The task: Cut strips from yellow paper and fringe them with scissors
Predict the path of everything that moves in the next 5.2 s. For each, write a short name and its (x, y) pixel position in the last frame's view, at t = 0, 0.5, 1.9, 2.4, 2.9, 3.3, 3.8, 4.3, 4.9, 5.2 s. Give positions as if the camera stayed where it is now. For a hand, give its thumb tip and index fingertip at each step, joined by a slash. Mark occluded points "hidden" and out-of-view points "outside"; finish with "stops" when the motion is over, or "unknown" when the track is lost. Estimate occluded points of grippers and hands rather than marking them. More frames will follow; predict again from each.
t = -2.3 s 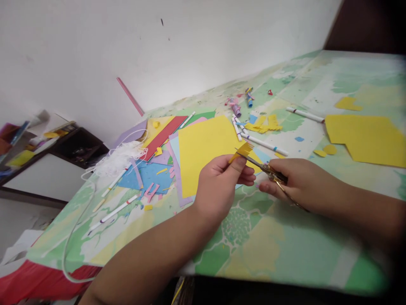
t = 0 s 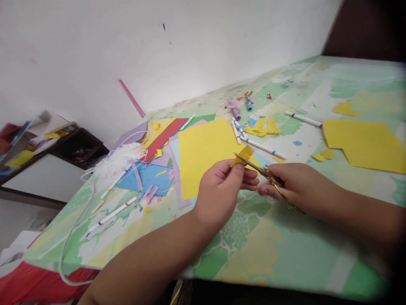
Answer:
left hand: (244, 161)/(251, 170) (244, 160)/(250, 170) (247, 160)/(252, 171) (246, 160)/(251, 172) (239, 158)/(244, 172) (244, 160)/(248, 174) (248, 164)/(252, 175) (245, 167)/(252, 174) (241, 163)/(249, 176) (246, 165)/(251, 181)

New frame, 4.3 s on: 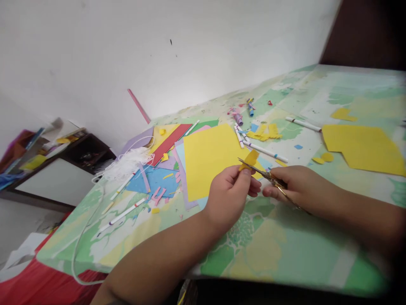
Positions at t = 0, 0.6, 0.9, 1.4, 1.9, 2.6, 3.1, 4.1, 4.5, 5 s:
left hand: (249, 169)/(256, 175) (245, 164)/(252, 177) (250, 167)/(255, 182) (249, 167)/(254, 178) (248, 169)/(253, 179) (249, 166)/(255, 178) (249, 168)/(255, 177) (248, 170)/(250, 187) stops

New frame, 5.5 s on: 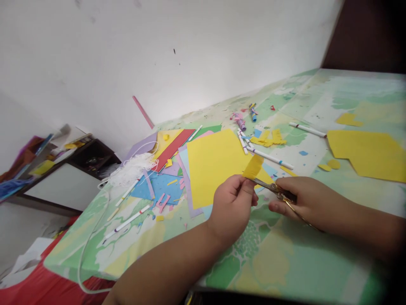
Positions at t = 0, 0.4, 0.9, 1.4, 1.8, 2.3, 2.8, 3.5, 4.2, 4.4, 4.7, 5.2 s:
gold scissors: (273, 188) (273, 189) (273, 188) (273, 187) (292, 171) (266, 178) (289, 156) (280, 167) (282, 161) stops
small yellow paper strip: (254, 167) (255, 169) (259, 171) (254, 168) (260, 191) (260, 191) (271, 167) (259, 180) (262, 182) stops
left hand: (251, 179)/(255, 198) (256, 182)/(256, 198) (255, 182)/(257, 197) (251, 181)/(255, 193) (226, 169)/(231, 174) (236, 169)/(237, 168) (239, 169)/(243, 166) (254, 176)/(253, 180) (258, 181)/(254, 180) (257, 179)/(252, 179) (253, 182)/(251, 182) (264, 184)/(263, 184)
right hand: (264, 205)/(287, 204) (263, 206)/(288, 204) (262, 205)/(288, 204) (264, 206)/(289, 204) (277, 179)/(277, 183) (267, 193)/(270, 187) (272, 174)/(282, 173) (261, 188)/(268, 181) (264, 180)/(271, 178) stops

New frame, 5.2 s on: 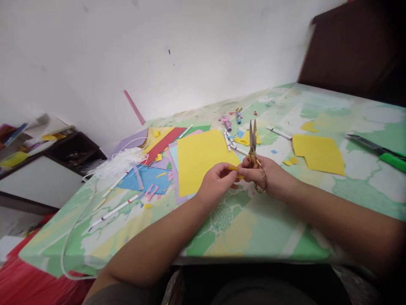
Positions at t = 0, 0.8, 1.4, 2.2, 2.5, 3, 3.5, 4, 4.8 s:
gold scissors: (252, 153) (254, 155) (240, 168) (241, 170) (241, 169) (261, 153) (266, 131) (324, 125) (322, 105)
small yellow paper strip: (235, 171) (223, 163) (218, 156) (222, 156) (222, 155) (226, 161) (244, 146) hidden hidden
notched yellow paper sheet: (318, 153) (318, 153) (318, 153) (318, 153) (318, 153) (318, 153) (318, 153) (320, 153) (303, 141)
left hand: (239, 173)/(238, 173) (233, 168)/(227, 160) (230, 156)/(220, 154) (235, 158)/(220, 155) (235, 157)/(222, 153) (236, 164)/(226, 155) (245, 178)/(233, 156) (248, 186)/(247, 169) (248, 181)/(247, 170)
right hand: (237, 172)/(245, 170) (244, 161)/(248, 173) (232, 177)/(241, 181) (230, 176)/(244, 183) (229, 178)/(244, 184) (240, 163)/(247, 167) (245, 147)/(252, 147) (309, 137)/(326, 137) (296, 123)/(302, 123)

